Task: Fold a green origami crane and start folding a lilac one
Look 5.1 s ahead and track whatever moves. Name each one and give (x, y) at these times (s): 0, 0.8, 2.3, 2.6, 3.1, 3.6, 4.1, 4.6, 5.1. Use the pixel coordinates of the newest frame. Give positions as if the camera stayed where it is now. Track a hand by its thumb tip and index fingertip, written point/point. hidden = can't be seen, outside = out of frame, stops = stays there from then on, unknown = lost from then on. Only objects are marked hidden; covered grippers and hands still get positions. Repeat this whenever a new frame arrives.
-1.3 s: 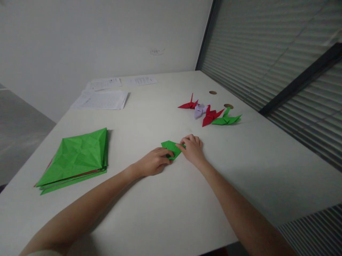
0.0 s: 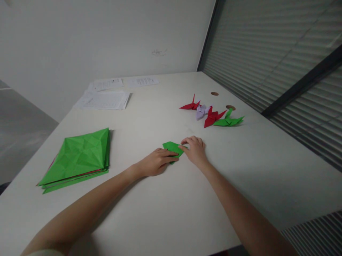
partly folded green origami paper: (173, 151) (173, 150) (174, 150) (173, 151) (172, 152) (170, 152) (167, 152) stops
left hand: (168, 162)/(180, 161) (168, 163)/(178, 162) (174, 168)/(176, 152) (174, 167)/(174, 152) (172, 164)/(173, 151) (169, 159)/(172, 152) (168, 156)/(169, 146) (167, 155)/(170, 143) (167, 156)/(172, 144)
right hand: (180, 146)/(182, 145) (184, 145)/(186, 143) (181, 147)/(179, 145) (179, 149)/(170, 146) (177, 152)/(168, 149) (180, 156)/(169, 151) (173, 155)/(165, 151) (167, 175)/(167, 148) (163, 181)/(167, 150)

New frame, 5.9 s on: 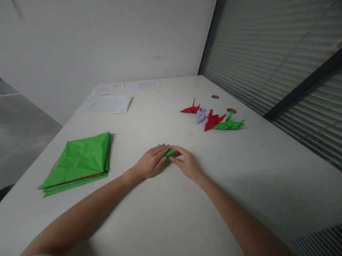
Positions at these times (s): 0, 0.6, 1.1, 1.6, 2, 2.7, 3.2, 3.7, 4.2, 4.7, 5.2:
left hand: (165, 159)/(172, 147) (165, 161)/(175, 151) (168, 163)/(174, 155) (170, 170)/(174, 159) (166, 161)/(169, 162) (166, 156)/(165, 158) (168, 162)/(172, 158) (167, 161)/(170, 159) (167, 157)/(164, 160) stops
right hand: (170, 156)/(168, 147) (171, 154)/(172, 142) (176, 159)/(171, 156) (177, 161)/(176, 163) (175, 161)/(173, 159) (174, 156)/(174, 155) (175, 159)/(173, 159) (174, 158)/(174, 159) (172, 155)/(173, 155) stops

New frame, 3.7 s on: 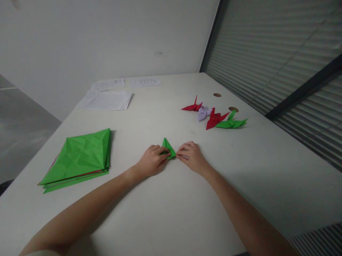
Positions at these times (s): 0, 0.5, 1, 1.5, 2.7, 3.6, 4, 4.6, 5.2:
left hand: (168, 159)/(171, 157) (168, 155)/(166, 157) (167, 153)/(166, 156) (166, 154)/(166, 156) (163, 154)/(167, 152) (165, 156)/(168, 154) (165, 157)/(169, 155) (165, 157)/(168, 154) (166, 158)/(167, 149)
right hand: (176, 156)/(175, 157) (174, 153)/(174, 153) (173, 151)/(175, 153) (174, 152)/(176, 154) (174, 153)/(177, 155) (175, 153)/(177, 155) (175, 154)/(178, 155) (175, 161)/(166, 158) (176, 154)/(173, 150)

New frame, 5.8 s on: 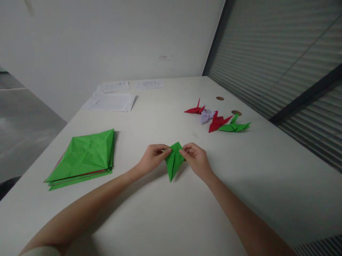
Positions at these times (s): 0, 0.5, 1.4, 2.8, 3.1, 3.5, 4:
partly folded green origami paper: (174, 159) (176, 164) (180, 165) (176, 161) (177, 161) stops
left hand: (172, 150)/(174, 154) (172, 162)/(176, 156) (172, 167)/(179, 157) (171, 163)/(175, 156) (169, 162)/(174, 156) (175, 164)/(176, 159) (171, 161)/(176, 148)
right hand: (180, 150)/(182, 152) (179, 158)/(174, 157) (188, 168)/(185, 164) (184, 159)/(181, 161) (185, 160)/(176, 157) (183, 158)/(179, 158) (183, 157)/(185, 160)

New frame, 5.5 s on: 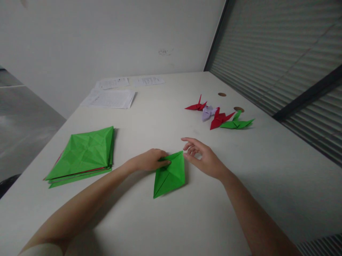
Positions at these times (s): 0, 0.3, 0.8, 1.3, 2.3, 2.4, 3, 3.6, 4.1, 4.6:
partly folded green origami paper: (171, 174) (173, 178) (173, 157) (177, 149) (179, 161) (179, 161) (175, 157) (173, 159) (175, 154) (174, 157)
left hand: (170, 163)/(167, 166) (171, 165)/(169, 169) (168, 143)/(171, 140) (162, 133)/(161, 132) unknown
right hand: (185, 154)/(181, 141) (181, 160)/(180, 159) (183, 148)/(187, 149) (190, 142)/(192, 143) (184, 148)/(186, 147) (184, 148)/(187, 146) (187, 144)/(186, 143) (186, 147)/(183, 144) (188, 143)/(186, 140) (186, 146)/(184, 143)

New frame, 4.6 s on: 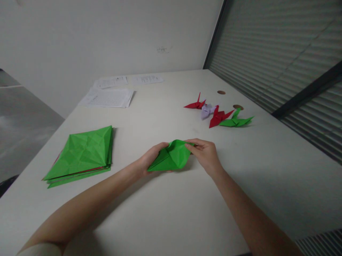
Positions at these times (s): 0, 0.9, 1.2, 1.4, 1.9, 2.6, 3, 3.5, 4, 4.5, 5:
left hand: (169, 144)/(176, 151) (173, 146)/(172, 151) (174, 148)/(173, 154) (176, 150)/(174, 157) (174, 153)/(175, 157) (173, 152)/(173, 158) (171, 150)/(172, 156) (171, 147)/(174, 151) (173, 143)/(175, 146) (170, 146)/(171, 138) (174, 157)/(177, 152)
right hand: (184, 144)/(183, 142) (192, 143)/(189, 138) (191, 158)/(182, 158) (189, 161)/(182, 163) (188, 166)/(185, 167) (190, 162)/(186, 164) (192, 158)/(188, 160) (191, 152)/(191, 152) (187, 149)/(184, 138) (185, 153)/(186, 151) (184, 147)/(187, 141)

